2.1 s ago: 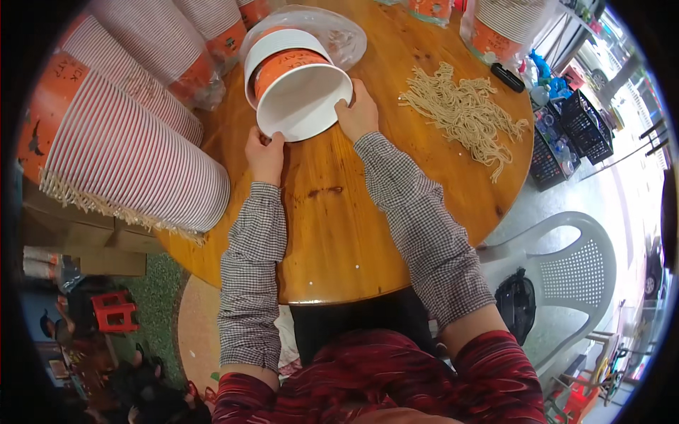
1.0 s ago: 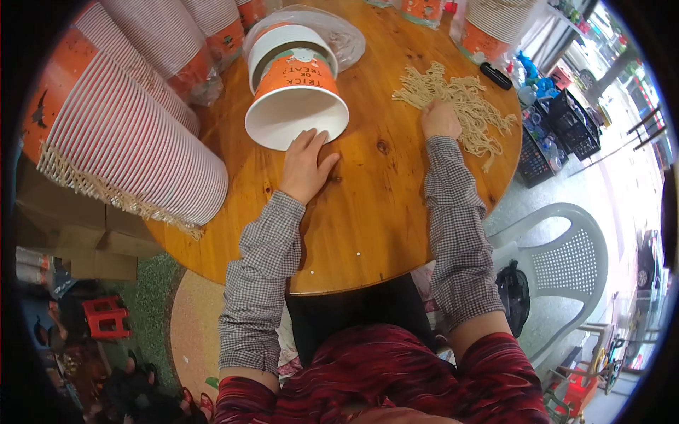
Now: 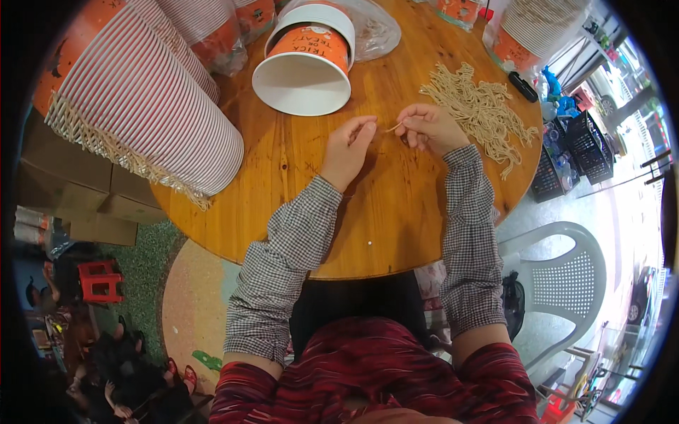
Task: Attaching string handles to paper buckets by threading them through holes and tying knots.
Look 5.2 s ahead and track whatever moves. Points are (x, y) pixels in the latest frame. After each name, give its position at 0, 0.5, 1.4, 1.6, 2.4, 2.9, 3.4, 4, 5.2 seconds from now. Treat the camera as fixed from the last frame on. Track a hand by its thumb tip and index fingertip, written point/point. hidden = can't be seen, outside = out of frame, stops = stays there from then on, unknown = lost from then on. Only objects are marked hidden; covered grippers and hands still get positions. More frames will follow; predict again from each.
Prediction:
piece of beige twine: (398, 126) (392, 120) (369, 128) (368, 130) (362, 125) (363, 126) (385, 108) (411, 122) (393, 108)
left hand: (372, 123)/(376, 122) (363, 118)/(388, 148) (354, 115)/(361, 141) (356, 115)/(366, 145) (358, 123)/(359, 126) (356, 120)/(359, 137) (333, 112)/(334, 119) (344, 117)/(343, 124) (338, 115)/(332, 90)
right hand: (408, 116)/(402, 117) (399, 112)/(395, 115) (373, 125)/(373, 126) (371, 125)/(371, 126) (369, 126)/(370, 126) (369, 127)/(369, 128) (480, 103)/(483, 101) (358, 121)/(360, 119) (351, 104)/(347, 102)

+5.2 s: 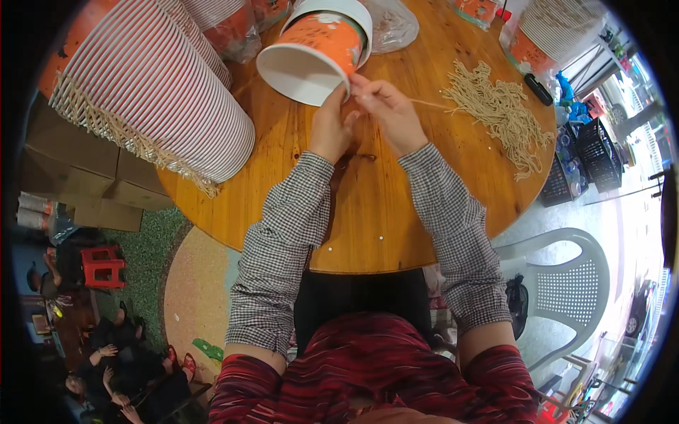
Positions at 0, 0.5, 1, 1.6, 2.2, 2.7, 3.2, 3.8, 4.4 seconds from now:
orange trick-or-treat paper bucket: (312, 56) (322, 56) (324, 55) (334, 53) (329, 56) (333, 56) (332, 58) (330, 60) (322, 60)
piece of beige twine: (412, 101) (418, 116) (416, 114) (421, 117) (427, 118) (425, 119) (424, 119) (424, 119) (415, 121)
left hand: (353, 105)/(348, 80) (343, 94)/(336, 79) (340, 93)/(334, 81) (348, 98)/(344, 81) (352, 101)/(347, 87) (359, 105)/(351, 90) (362, 108)/(352, 83) (357, 103)/(358, 95) (350, 96)/(352, 94)
right hand: (368, 94)/(364, 92) (365, 103)/(363, 103) (363, 104)/(362, 105) (366, 105)/(365, 105) (375, 94)/(370, 93) (372, 96)/(371, 96) (371, 97)/(372, 97) (372, 101)/(369, 94) (362, 111)/(362, 92)

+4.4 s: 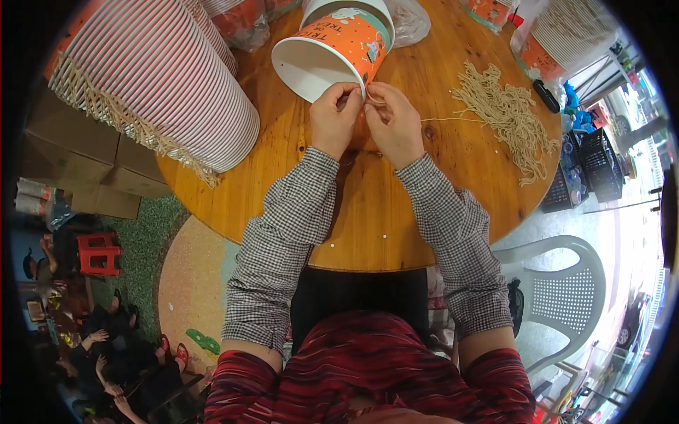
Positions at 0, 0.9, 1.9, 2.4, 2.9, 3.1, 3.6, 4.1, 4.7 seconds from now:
piece of beige twine: (423, 120) (381, 106) (378, 103) (378, 99) (381, 105) (386, 92) (382, 101) (381, 111) (384, 113)
left hand: (360, 91)/(362, 89) (366, 96)/(370, 88) (369, 99)/(366, 97) (371, 101)/(368, 99) (372, 99)/(372, 94) (370, 99)/(371, 90) (367, 93)/(376, 95) (376, 102)/(381, 103) (375, 101)/(380, 106)
right hand: (370, 107)/(372, 88) (388, 116)/(383, 109) (384, 101)/(383, 101) (385, 100)/(381, 96) (388, 96)/(386, 97) (401, 91)/(401, 92) (397, 104)/(402, 103) (389, 107)/(390, 101) (391, 103)/(382, 97)

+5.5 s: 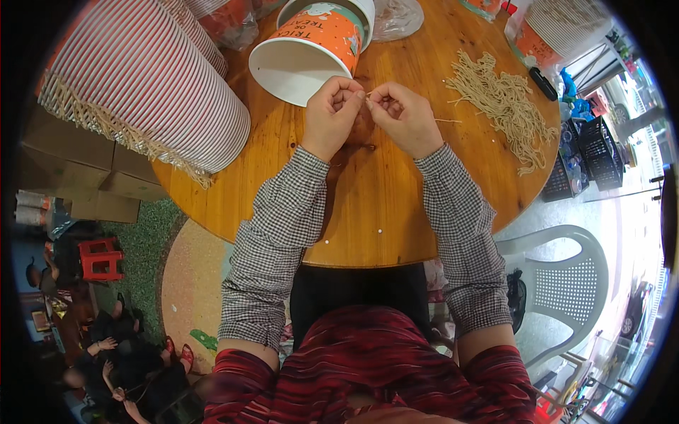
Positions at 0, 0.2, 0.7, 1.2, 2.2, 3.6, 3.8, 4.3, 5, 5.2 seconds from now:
piece of beige twine: (368, 98) (370, 100) (374, 111) (372, 105) (372, 100) (376, 102) stops
left hand: (362, 93)/(364, 91) (366, 95)/(366, 95) (368, 102)/(367, 97) (364, 101)/(366, 99) (362, 93)/(372, 95) (370, 103)/(372, 100) (368, 101)/(371, 95) (365, 100)/(370, 98) (365, 103)/(371, 100) (371, 105)/(377, 108)
right hand: (374, 107)/(379, 103) (376, 105)/(381, 102) (377, 103)/(380, 100) (376, 103)/(380, 97) (375, 103)/(380, 96) (383, 99)/(384, 102) (387, 98)/(387, 101) (393, 92)/(390, 95) stops

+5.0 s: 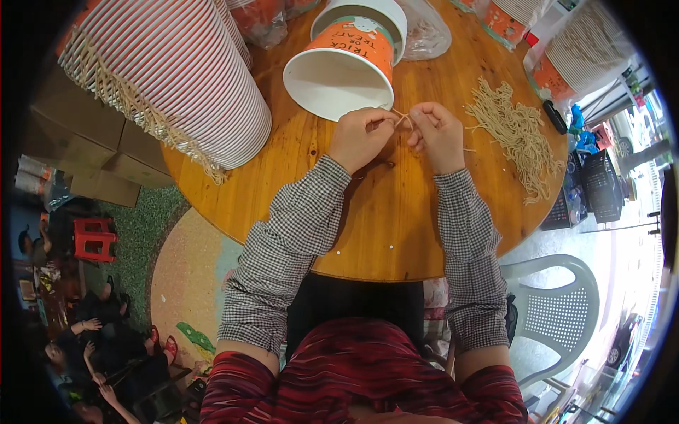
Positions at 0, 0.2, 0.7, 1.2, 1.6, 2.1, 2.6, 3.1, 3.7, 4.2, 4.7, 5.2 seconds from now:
piece of beige twine: (404, 118) (406, 119) (402, 125) (405, 124) (401, 122) (402, 118) (400, 121) (399, 130) (387, 146) (403, 159) (412, 162) (403, 154)
left hand: (389, 120)/(395, 118) (396, 122)/(400, 126) (397, 124)/(397, 124) (399, 128)/(398, 125) (395, 123)/(396, 122) (397, 117)/(394, 124) (396, 119)/(406, 126) (398, 120)/(406, 124) (393, 114)/(400, 118) (409, 112)/(417, 115) (410, 112)/(417, 116) (397, 103)/(402, 105)
right hand: (414, 111)/(410, 113) (416, 112)/(412, 115) (410, 118)/(408, 121) (411, 115)/(416, 119) (414, 118)/(411, 124) (411, 123)/(411, 128) (404, 130)/(406, 133) (402, 144)/(409, 149) (383, 185)/(390, 188) (414, 132)/(411, 135) (413, 131)/(408, 138) (405, 151)/(406, 159)

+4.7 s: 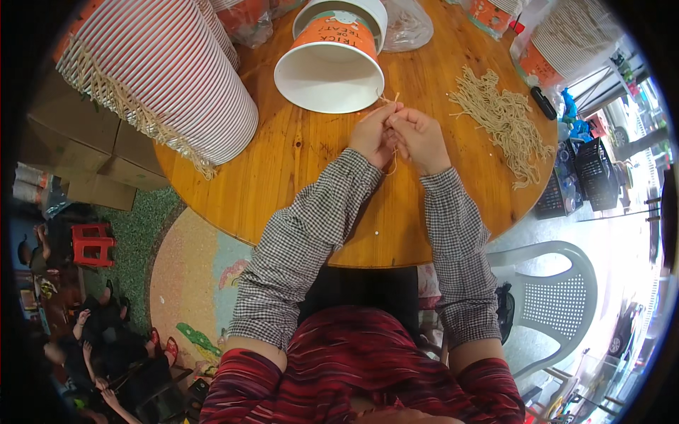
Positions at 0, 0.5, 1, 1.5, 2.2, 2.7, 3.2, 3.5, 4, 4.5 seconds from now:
orange trick-or-treat paper bucket: (331, 60) (328, 57) (323, 56) (327, 57) (325, 53) (356, 100) (325, 203) (358, 226) stops
piece of beige twine: (395, 151) (386, 143) (388, 137) (381, 140) (370, 141) (419, 151) (440, 133) (476, 166) (404, 206) (374, 239)
left hand: (391, 102)/(399, 105) (379, 94)/(384, 96) (370, 92)/(377, 93) (374, 99)/(380, 100) (358, 95)/(368, 95) (305, 108)/(306, 85) (312, 130)/(319, 112) (379, 161)/(379, 144) (420, 265)/(413, 261) (380, 326)/(378, 325)
right hand: (394, 119)/(390, 127) (387, 139)/(387, 146) (391, 129)/(392, 138) (384, 141)/(388, 149) (374, 158)/(380, 164) (501, 215)/(476, 163) (562, 172)/(558, 148) (512, 187)/(514, 160) (461, 237)/(465, 216) (400, 305)/(384, 292)

